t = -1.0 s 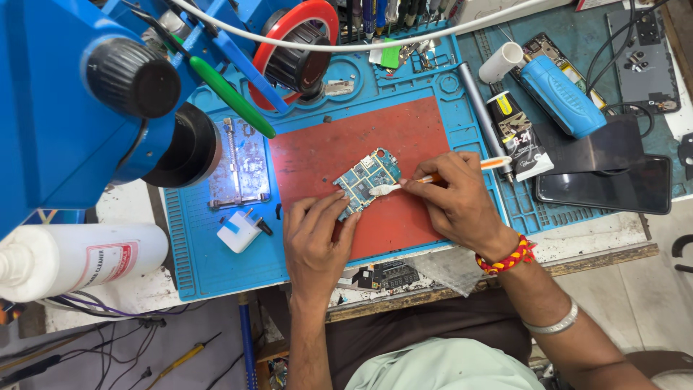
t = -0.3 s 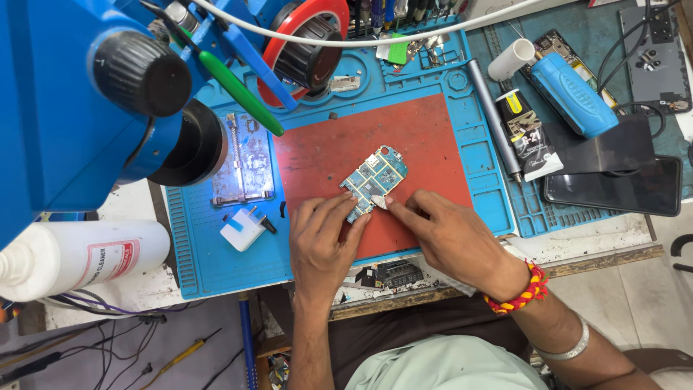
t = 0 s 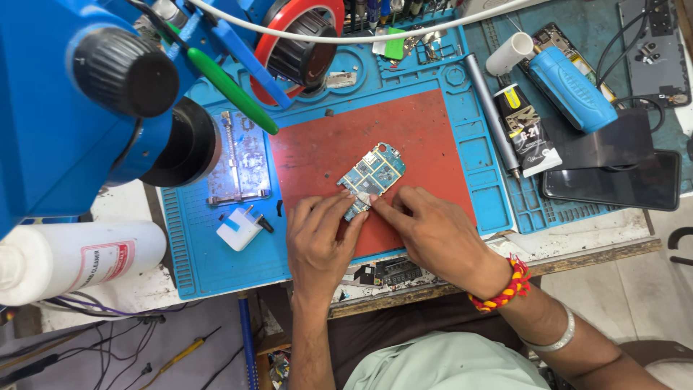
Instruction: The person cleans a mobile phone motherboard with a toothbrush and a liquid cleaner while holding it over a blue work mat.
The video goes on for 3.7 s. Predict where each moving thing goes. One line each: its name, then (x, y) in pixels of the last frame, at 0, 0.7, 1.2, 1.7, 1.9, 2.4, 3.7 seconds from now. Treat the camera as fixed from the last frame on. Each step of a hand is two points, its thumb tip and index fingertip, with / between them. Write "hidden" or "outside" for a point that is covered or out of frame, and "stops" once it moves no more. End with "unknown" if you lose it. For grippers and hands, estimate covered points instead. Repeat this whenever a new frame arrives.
white and orange toothbrush: (431, 221) (430, 221) (426, 218) (428, 213) (425, 209) (427, 206) (428, 199)
right hand: (405, 228)/(374, 198) (408, 233)/(377, 202) (403, 226)/(371, 198) (409, 220)/(374, 201) (407, 218)/(373, 199) (405, 214)/(373, 199) (405, 208)/(373, 196)

